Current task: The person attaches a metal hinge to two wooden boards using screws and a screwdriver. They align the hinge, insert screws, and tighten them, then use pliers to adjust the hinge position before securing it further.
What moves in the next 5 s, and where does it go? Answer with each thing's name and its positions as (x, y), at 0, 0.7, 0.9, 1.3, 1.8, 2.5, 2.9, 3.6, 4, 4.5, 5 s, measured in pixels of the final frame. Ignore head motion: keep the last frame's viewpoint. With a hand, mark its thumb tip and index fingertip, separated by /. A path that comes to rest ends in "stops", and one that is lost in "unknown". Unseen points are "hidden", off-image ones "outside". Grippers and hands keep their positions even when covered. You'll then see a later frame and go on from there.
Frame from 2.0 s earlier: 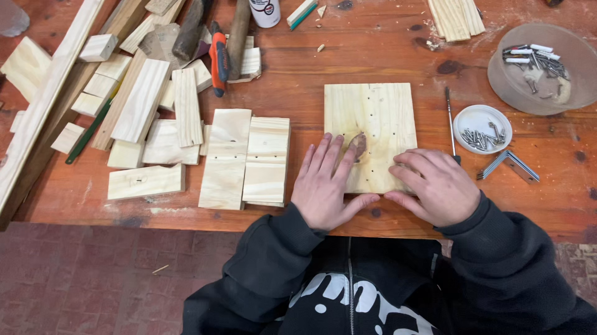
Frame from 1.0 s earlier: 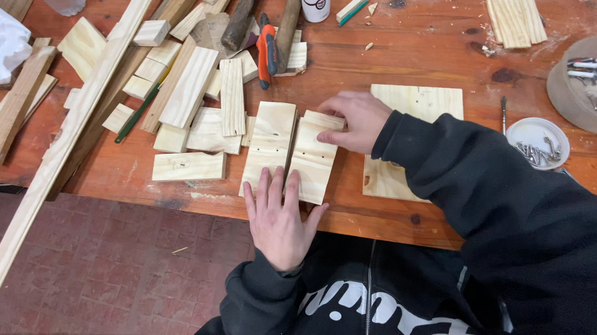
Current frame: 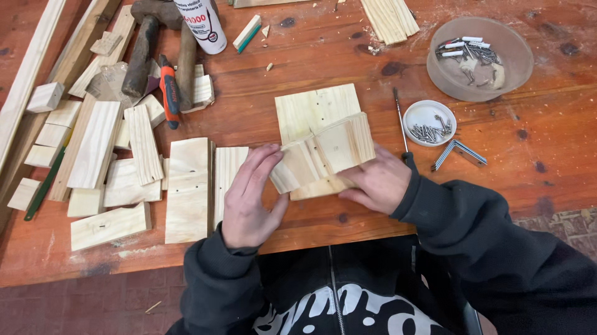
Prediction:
square wooden board with a knot: (322, 135) (307, 86) stops
small drilled wooden plank: (322, 154) (325, 169) (339, 178) (338, 178) (331, 180) (331, 180) (331, 180) (331, 180) (335, 185) stops
metal L-bracket: hidden hidden hidden hidden hidden (460, 147) (460, 163) (328, 176) (339, 173) stops
left hand: (281, 185)/(282, 154) (288, 203)/(290, 168) (299, 209)/(306, 169) (311, 214)/(314, 177) (414, 208)/(428, 186) (453, 209)/(446, 172) (447, 195)/(449, 169) (318, 161)/(314, 167) (324, 165)/(322, 158) (343, 199)/(323, 161) (339, 199)/(322, 159)
right hand: (336, 196)/(337, 171) (324, 131)/(325, 105) (353, 122)/(354, 103) (397, 156)/(396, 149) (456, 174)/(460, 168) (486, 171)/(494, 163) (486, 181)/(481, 173) (343, 162)/(344, 156) (336, 161)/(334, 162) (331, 158)/(340, 158) (333, 157)/(338, 157)

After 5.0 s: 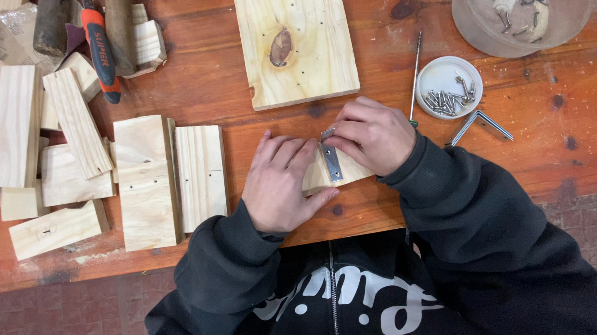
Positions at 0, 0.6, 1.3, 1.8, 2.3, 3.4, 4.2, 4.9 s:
left hand: (335, 190)/(314, 140) (335, 191)/(317, 144) (332, 188)/(329, 162) stops
right hand: (327, 137)/(334, 137) (326, 136)/(334, 135) (327, 136)/(334, 137) (328, 135)/(335, 138) (327, 136)/(335, 139) (328, 136)/(336, 139) (328, 135)/(335, 138) (323, 136)/(315, 120)

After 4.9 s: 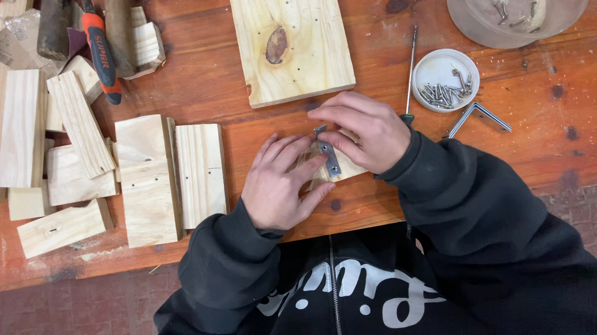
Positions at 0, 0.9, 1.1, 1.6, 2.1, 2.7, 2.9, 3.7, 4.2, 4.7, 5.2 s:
metal L-bracket: (327, 153) (308, 144) (324, 154) (331, 154) (327, 153) (329, 153) (329, 153) (327, 148) stops
left hand: (331, 182)/(327, 158) (297, 143)/(289, 120) (313, 143)/(305, 122) (330, 174)/(313, 146) (332, 184)/(317, 147) (331, 183)/(322, 152) (330, 182)/(321, 153) (348, 180)/(339, 175) (466, 188)/(453, 127) (467, 181)/(439, 102) (451, 169)/(448, 128)
right hand: (317, 131)/(309, 116) (330, 155)/(328, 147) (323, 148)/(319, 129) (327, 136)/(332, 133) (323, 133)/(330, 133) (323, 131)/(331, 134) (323, 131)/(330, 134) (351, 140)/(354, 127) (468, 110)/(470, 105) (438, 102)/(440, 96) (485, 112)/(487, 106)

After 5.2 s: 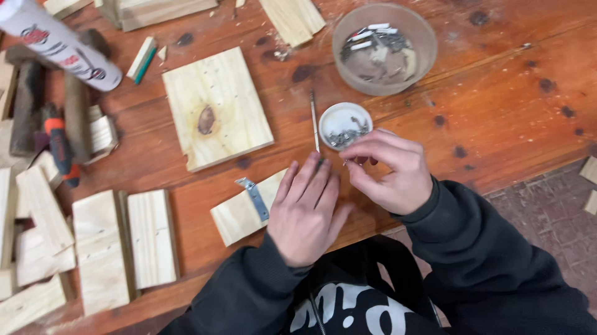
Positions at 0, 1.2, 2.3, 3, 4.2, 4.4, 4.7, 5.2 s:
green and black screwdriver: (316, 137) (316, 137) (316, 137) (316, 137) (300, 166) (259, 153) (247, 153) (239, 152)
small silver screw: (346, 163) (244, 200) (247, 200) hidden (224, 209) (234, 205) (238, 202) (243, 201)
left hand: (348, 202)/(334, 170) (260, 248)/(247, 216) (263, 249)/(253, 217) (309, 262)/(295, 229) (208, 210)/(219, 196) (229, 212)/(235, 199) (236, 204)/(242, 192) (242, 198)/(242, 189)
right hand: (346, 157)/(341, 153) (249, 197)/(245, 197) (250, 196)/(247, 197) (304, 194)/(308, 191) (314, 186)/(338, 137) (226, 137)/(222, 93) (215, 150)/(204, 102) (207, 165)/(187, 103)

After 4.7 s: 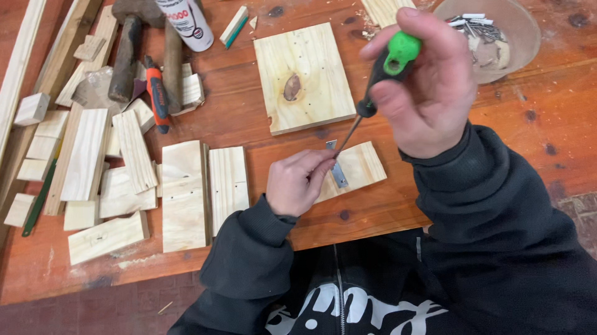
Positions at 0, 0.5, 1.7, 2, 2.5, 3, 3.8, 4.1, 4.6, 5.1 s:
green and black screwdriver: (367, 108) (357, 106) (352, 131) (359, 134) (345, 134) (349, 131) (356, 133) (349, 142) (336, 137) (338, 134)
right hand: (392, 75)/(404, 22) (372, 93)/(385, 23) (362, 131)/(379, 83) (344, 145)/(389, 103) (335, 140)/(351, 102) (361, 118)/(359, 90) (334, 147)/(387, 109) (357, 138)/(375, 105) (329, 140)/(344, 100) (320, 152)/(329, 122)

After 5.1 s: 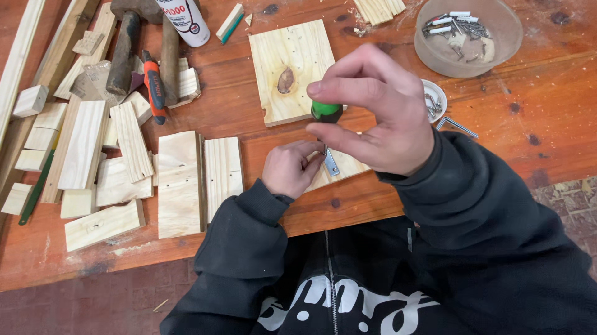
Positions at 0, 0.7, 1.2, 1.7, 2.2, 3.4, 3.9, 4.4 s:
green and black screwdriver: (326, 114) (335, 108) (342, 99) (351, 102) (368, 95) (413, 135) (410, 139) (405, 112)
left hand: (322, 156)/(327, 150) (323, 157)/(327, 150) (323, 157)/(327, 151) (325, 158)/(328, 148) (324, 157)/(328, 148) (391, 169)/(394, 163) (398, 150)/(404, 142) (428, 146)/(423, 120)
right hand: (307, 125)/(313, 93) (331, 90)/(327, 58) (329, 61)/(350, 39) (361, 87)/(348, 27) (357, 59)/(391, 39) (403, 155)/(430, 162) (411, 165)/(420, 154) (445, 99)/(444, 99)

